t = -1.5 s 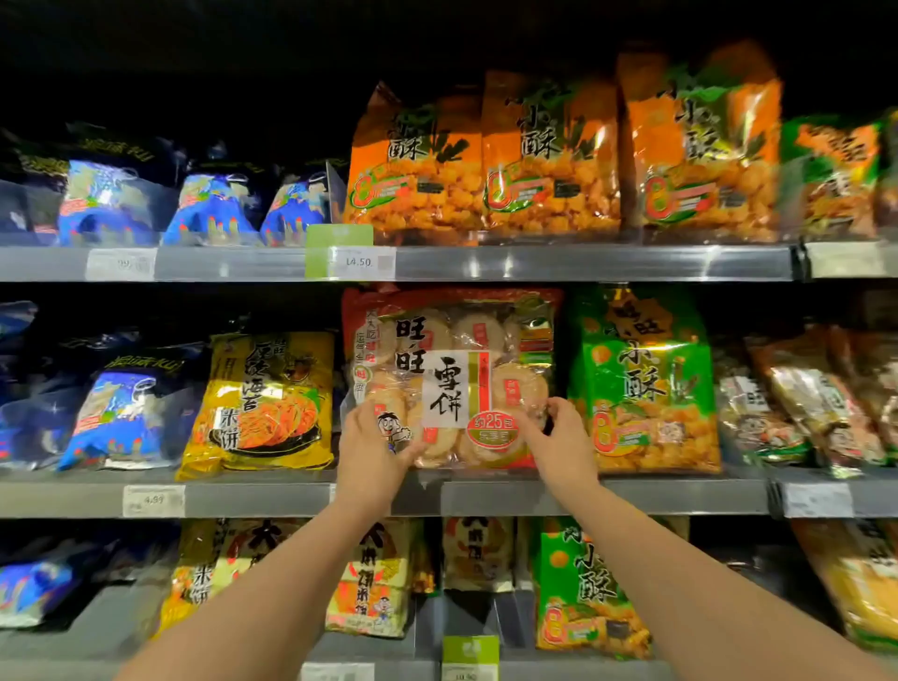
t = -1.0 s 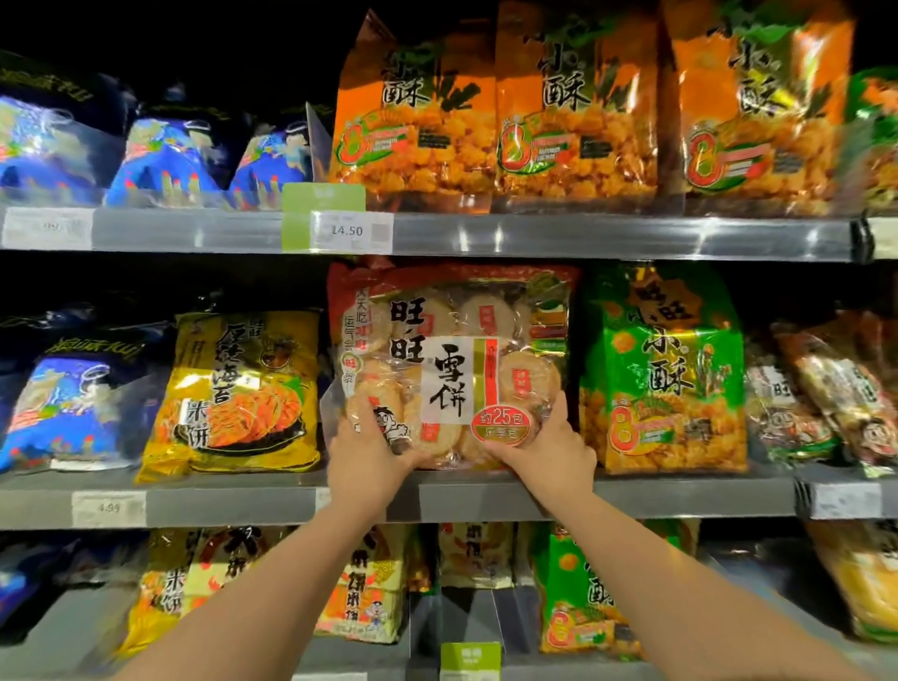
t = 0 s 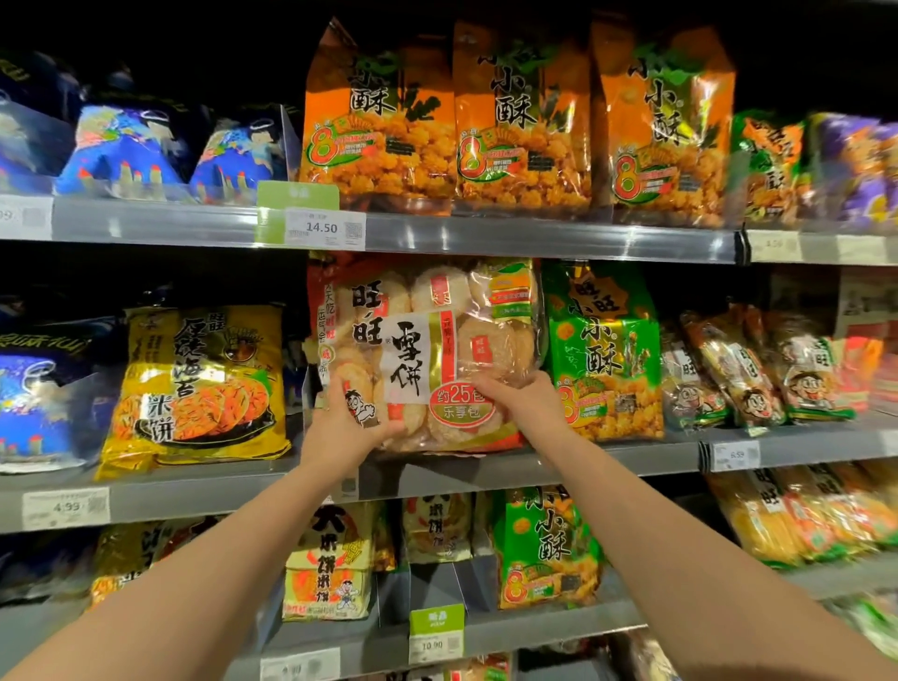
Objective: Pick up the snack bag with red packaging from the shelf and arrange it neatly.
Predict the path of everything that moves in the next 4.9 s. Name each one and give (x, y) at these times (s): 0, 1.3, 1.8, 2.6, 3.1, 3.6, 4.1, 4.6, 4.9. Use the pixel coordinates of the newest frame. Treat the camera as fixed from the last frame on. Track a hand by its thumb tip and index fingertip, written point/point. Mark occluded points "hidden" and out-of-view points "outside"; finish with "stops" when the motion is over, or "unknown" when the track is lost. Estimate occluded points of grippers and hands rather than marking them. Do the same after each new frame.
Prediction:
red snow rice cracker bag: (425, 354) outside outside outside outside (580, 666) (583, 671) (577, 662) (569, 644)
left hand: (408, 421)/(337, 369) outside/(523, 666) outside outside outside outside/(553, 670) outside outside outside
right hand: (467, 376)/(512, 376) outside outside outside outside (623, 667)/(650, 658) outside outside outside

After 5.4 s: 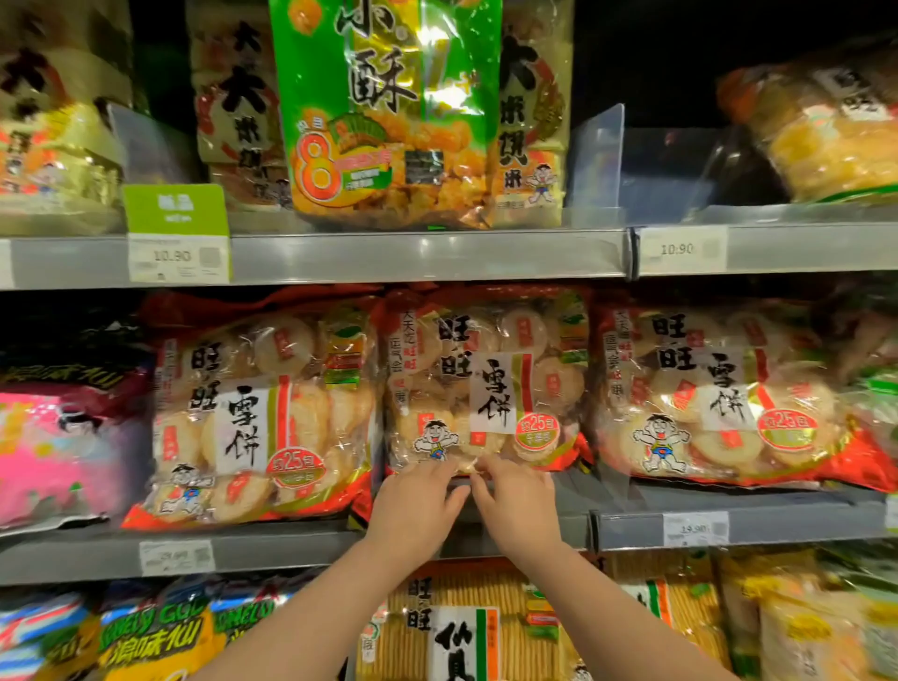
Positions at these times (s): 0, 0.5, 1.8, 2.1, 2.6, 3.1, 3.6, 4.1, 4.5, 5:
red snow rice cracker bag: (261, 414) (261, 405) (436, 389) (460, 393) (483, 424) (516, 440) (486, 417) (491, 412) (490, 395) (497, 376)
left hand: (467, 478)/(458, 453) (277, 469)/(277, 450) (330, 502)/(354, 463) (391, 538)/(405, 488) (452, 564)/(467, 544) (447, 575)/(474, 552) (416, 567)/(448, 516) (420, 547)/(452, 493) (449, 499)/(452, 449) (418, 482)/(447, 434)
right hand: (472, 467)/(471, 461) (287, 445)/(358, 402) (506, 403)/(523, 373) (549, 401)/(563, 362) (580, 426)/(585, 374) (600, 475)/(612, 414) (555, 430)/(577, 415) (497, 478)/(544, 416) (490, 455)/(539, 396) (508, 498)/(504, 426)

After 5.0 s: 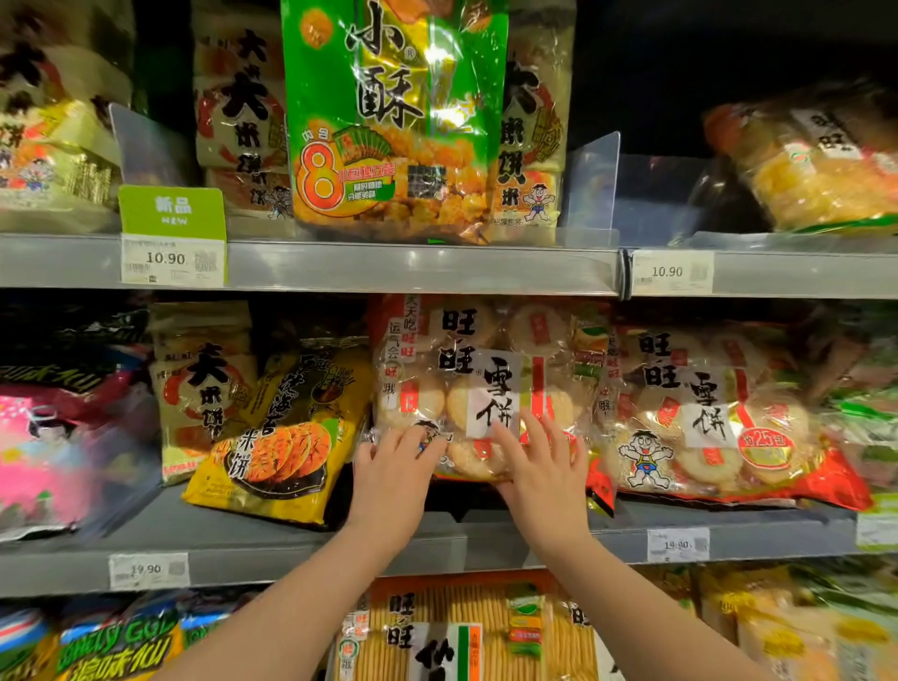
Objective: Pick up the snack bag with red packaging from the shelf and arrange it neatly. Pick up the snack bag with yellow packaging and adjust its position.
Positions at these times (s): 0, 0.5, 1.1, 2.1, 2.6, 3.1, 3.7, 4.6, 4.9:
red snow rice cracker bag: (491, 390) (480, 413) (476, 408) (461, 416) stops
yellow seaweed rice cracker bag: (285, 433) (285, 433) (285, 433) (301, 428) (298, 432) (298, 430) (268, 441) (126, 500) outside
left hand: (410, 495)/(440, 447) (444, 509)/(439, 465) (424, 480)/(432, 390) (207, 481)/(199, 503) (184, 504)/(172, 526) (174, 476)/(159, 459) (166, 440)/(169, 449) outside outside
right hand: (499, 513)/(497, 440) (494, 491)/(497, 444) (472, 472)/(501, 396) (277, 486)/(324, 425) (275, 453)/(346, 432) (289, 435)/(324, 427) (271, 492)/(304, 452) (131, 511)/(189, 469) outside

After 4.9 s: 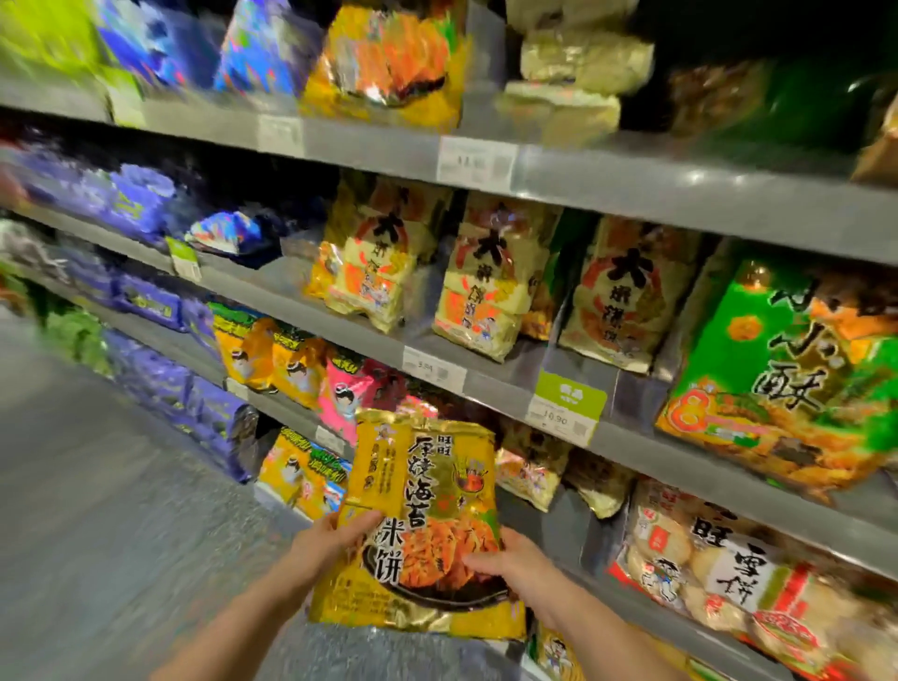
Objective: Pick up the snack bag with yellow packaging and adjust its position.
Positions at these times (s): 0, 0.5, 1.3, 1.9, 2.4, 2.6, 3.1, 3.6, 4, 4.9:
yellow seaweed rice cracker bag: (421, 522) (335, 413) (338, 311) (330, 306) (337, 312) (348, 298) (388, 293) (415, 307) (416, 311) (392, 298)
cream big rice cracker pack: (494, 275) (494, 275) (489, 281) (472, 280) (491, 297) (566, 308) (612, 314) (589, 304) (596, 306) (586, 278)
left hand: (388, 508)/(370, 516) (253, 399)/(272, 416) (289, 297)/(295, 309) (280, 299)/(284, 305) (263, 298)/(276, 304) (284, 284)/(288, 286) (336, 264)/(331, 269) (369, 284)/(376, 279) (377, 287)/(384, 292) (349, 267)/(354, 267)
right hand: (458, 556)/(463, 536) (383, 438)/(401, 406) (477, 306)/(540, 310) (486, 297)/(509, 313) (536, 316)/(541, 325) (620, 323)/(620, 338) (677, 339)/(675, 347) (577, 336)/(682, 320) (615, 362)/(685, 315) (498, 315)/(498, 313)

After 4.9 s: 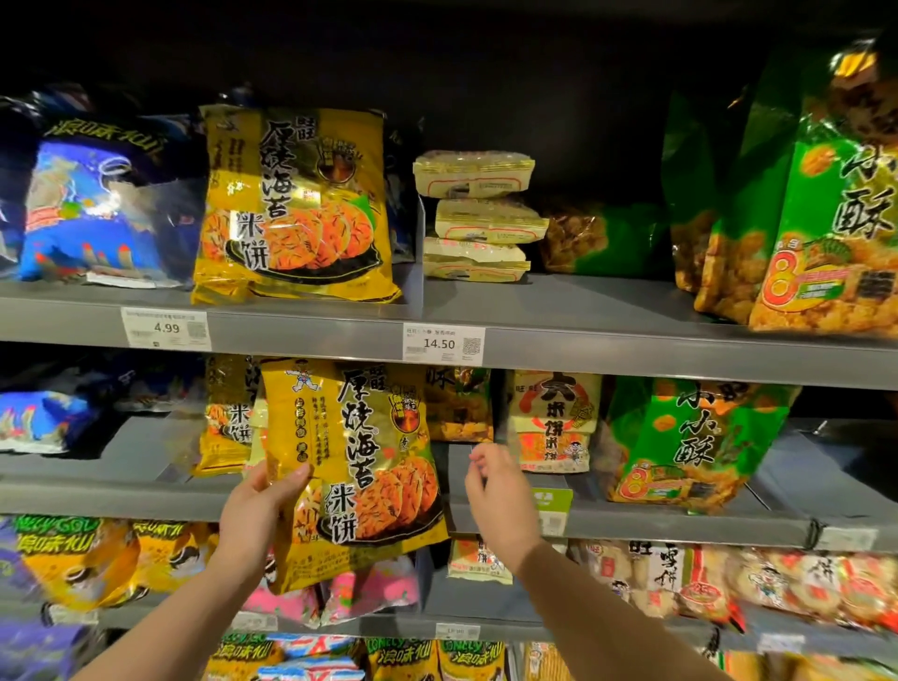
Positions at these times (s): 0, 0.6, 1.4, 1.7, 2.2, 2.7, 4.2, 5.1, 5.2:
yellow seaweed rice cracker bag: (354, 470) (325, 453) (312, 466) (310, 483) (305, 582) outside (419, 504) (431, 499) (433, 502)
green rice puff snack bag: (459, 404) (442, 405) (440, 428) (452, 443) (501, 574) outside (641, 238) (666, 251) (666, 251)
left hand: (307, 462)/(301, 452) (263, 438)/(231, 438) (252, 454)/(253, 437) (244, 488)/(250, 470) (219, 600)/(225, 567) outside/(245, 665) (377, 492)/(347, 463) (392, 480)/(360, 460) (388, 487)/(357, 468)
right hand: (473, 460)/(468, 453) (444, 441)/(480, 429) (482, 439)/(479, 454) (499, 469)/(496, 484) (592, 566)/(590, 588) outside (756, 251)/(774, 263) (636, 379)/(628, 393) (606, 415)/(598, 430)

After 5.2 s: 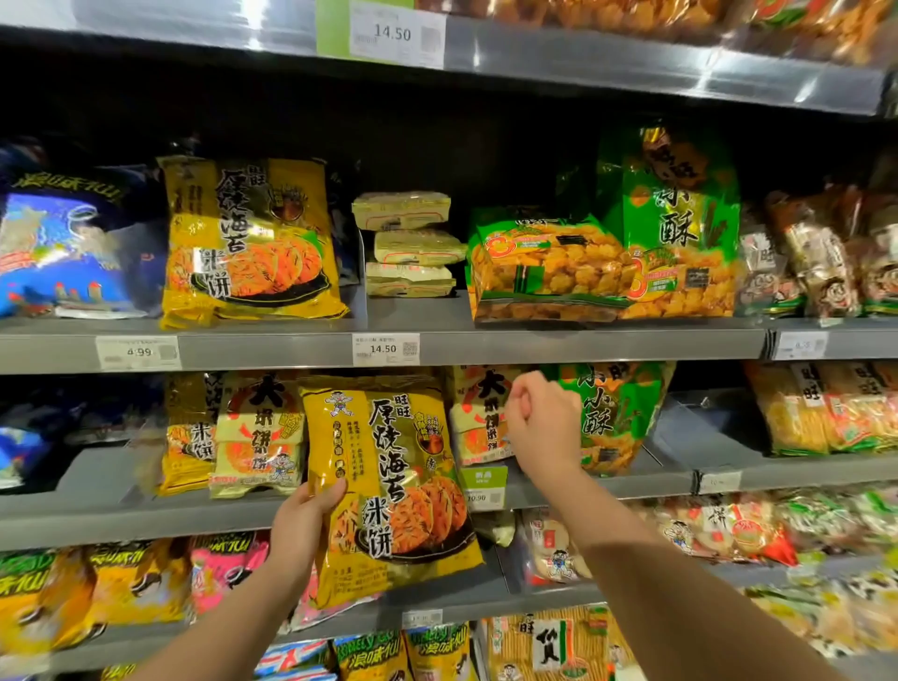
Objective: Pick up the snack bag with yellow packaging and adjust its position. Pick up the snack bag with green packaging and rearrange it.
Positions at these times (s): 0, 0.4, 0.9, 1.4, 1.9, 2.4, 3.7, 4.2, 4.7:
yellow seaweed rice cracker bag: (389, 484) (393, 496) (397, 437) (386, 427) (389, 420) (389, 405) (416, 408) stops
green rice puff snack bag: (547, 267) (547, 267) (547, 267) (547, 267) (547, 267) (547, 267) (549, 260) (549, 262) (538, 239)
left hand: (350, 470)/(321, 466) (354, 486)/(354, 486) (355, 409)/(338, 410) (368, 477)/(373, 488) (385, 455)/(380, 432) (414, 455)/(412, 438) (516, 251)/(488, 273) (474, 254)/(481, 269) (498, 257)/(490, 282)
right hand: (517, 394)/(512, 406) (436, 503)/(444, 480) (400, 520)/(395, 478) (376, 483)/(388, 471) (385, 463)/(392, 440) (413, 477)/(413, 452) (586, 249)/(603, 250) (590, 237)/(607, 273) (597, 209)/(593, 224)

